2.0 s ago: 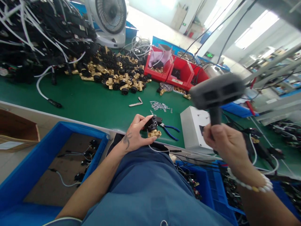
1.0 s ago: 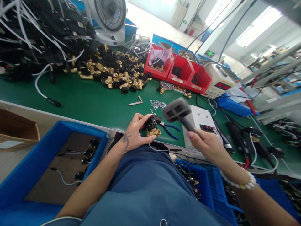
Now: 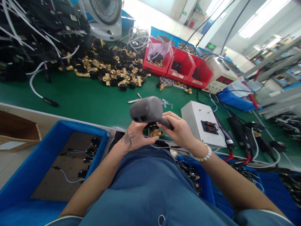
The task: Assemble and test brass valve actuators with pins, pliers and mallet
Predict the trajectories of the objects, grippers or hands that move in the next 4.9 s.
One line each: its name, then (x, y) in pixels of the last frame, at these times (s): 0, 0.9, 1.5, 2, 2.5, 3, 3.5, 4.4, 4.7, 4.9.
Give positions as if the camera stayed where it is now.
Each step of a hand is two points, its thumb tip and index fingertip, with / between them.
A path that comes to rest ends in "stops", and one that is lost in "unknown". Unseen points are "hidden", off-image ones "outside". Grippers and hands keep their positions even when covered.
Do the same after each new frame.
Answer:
grey rubber mallet: (150, 113) (232, 97) (172, 119) (201, 108) (169, 120) (191, 110) (207, 105) (178, 116) (169, 120) (205, 104)
black actuator with brass valve and white cable: (154, 129) (155, 124) (154, 124) (155, 124) (154, 125) (156, 123) (157, 123) (156, 122) (155, 122) (158, 122)
left hand: (156, 136)/(156, 118) (157, 133)/(152, 124) stops
right hand: (160, 124)/(158, 125) (227, 115)/(207, 138) (192, 127)/(195, 142) (199, 123)/(197, 140) (183, 128)/(192, 142) (199, 120)/(198, 139) (199, 120)/(196, 138) (191, 125)/(196, 141) (186, 126)/(195, 141) (197, 119)/(197, 138)

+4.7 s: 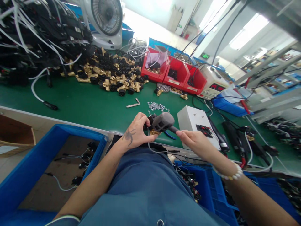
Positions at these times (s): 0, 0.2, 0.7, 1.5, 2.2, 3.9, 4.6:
grey rubber mallet: (166, 124) (198, 109) (166, 124) (153, 87) (143, 85) stops
blue-handled cutting pliers: (169, 135) (169, 135) (169, 135) (169, 135) (162, 129) hidden (209, 117)
right hand: (181, 129)/(190, 144) (191, 122)/(192, 141) (180, 129)/(189, 144) (145, 89)/(144, 89) (161, 133)/(161, 124) unknown

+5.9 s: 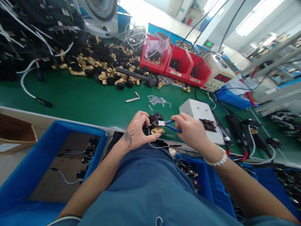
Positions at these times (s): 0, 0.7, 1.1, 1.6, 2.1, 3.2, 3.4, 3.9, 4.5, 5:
black actuator with brass valve and white cable: (156, 123) (156, 123) (156, 124) (167, 127) (181, 133) (170, 134) (171, 136) (177, 139) (175, 139) (175, 138)
blue-handled cutting pliers: (169, 125) (168, 127) (170, 125) hidden hidden (190, 130) stops
left hand: (158, 133)/(149, 126) (158, 133)/(149, 127) (159, 133)/(150, 126) (171, 143)/(165, 128) (174, 138)/(179, 138) (168, 120)/(167, 121) (171, 121)/(167, 122) (184, 142)/(170, 125) (165, 122)/(170, 123) (162, 120)/(170, 121)
right hand: (178, 125)/(173, 121) (176, 127)/(170, 123) (168, 127)/(167, 124) (174, 125)/(167, 111) (186, 136)/(183, 110) (196, 106)/(196, 104) (197, 105)/(197, 105) (201, 102)/(199, 105) stops

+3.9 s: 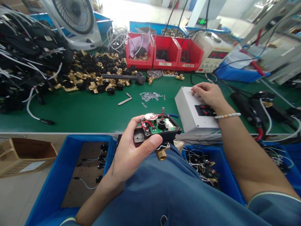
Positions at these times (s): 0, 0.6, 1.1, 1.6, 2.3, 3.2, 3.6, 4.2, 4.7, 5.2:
black actuator with brass valve and white cable: (159, 131) (159, 131) (159, 130) (157, 129) (157, 129) (153, 125) (150, 126) (143, 128) (123, 135) (123, 135)
left hand: (161, 132)/(154, 119) (141, 117)/(155, 117) (139, 116)/(154, 114) (138, 111)/(158, 116) (139, 110)/(158, 116) (138, 115)/(156, 116) (136, 115)/(154, 121) (130, 114)/(147, 122) (132, 120)/(136, 122) (131, 119)/(142, 116)
right hand: (193, 88)/(192, 91) (193, 89)/(192, 91) (193, 89)/(192, 91) (195, 84)/(193, 93) (195, 85)/(193, 94) (196, 85)/(193, 93) (196, 85)/(192, 93) (196, 85)/(192, 92) (196, 85)/(192, 91) (195, 82)/(191, 90)

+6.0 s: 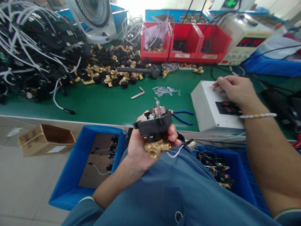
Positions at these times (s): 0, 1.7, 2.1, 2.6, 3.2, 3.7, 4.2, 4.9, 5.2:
black actuator with brass valve and white cable: (154, 130) (160, 120) (158, 109) (155, 119) (137, 127) (145, 126) (166, 122) (167, 124) (172, 122)
left hand: (152, 114)/(168, 121) (162, 112)/(157, 105) (144, 102)/(155, 101) (143, 110)/(164, 111) (142, 106)/(169, 111) (138, 106)/(163, 104) (148, 106)/(169, 111) (162, 113)/(165, 109) (162, 112)/(169, 110)

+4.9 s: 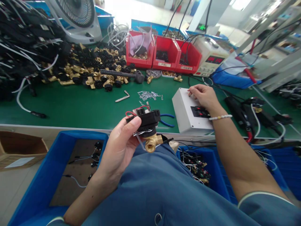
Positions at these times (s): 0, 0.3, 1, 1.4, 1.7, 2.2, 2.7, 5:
black actuator with brass valve and white cable: (147, 126) (151, 124) (150, 124) (151, 125) (139, 118) (122, 112) (107, 112) hidden
left hand: (141, 115)/(146, 112) (141, 114)/(149, 112) (139, 113)/(149, 113) (140, 112)/(149, 112) (134, 111)/(132, 106) (111, 107)/(111, 110) (103, 114)/(103, 126) (10, 119)/outside
right hand: (189, 89)/(187, 92) (189, 88)/(187, 92) (190, 88)/(187, 91) (190, 88)/(188, 91) (195, 96)/(192, 97) (163, 144)/(161, 143) (159, 145)/(156, 140) unknown

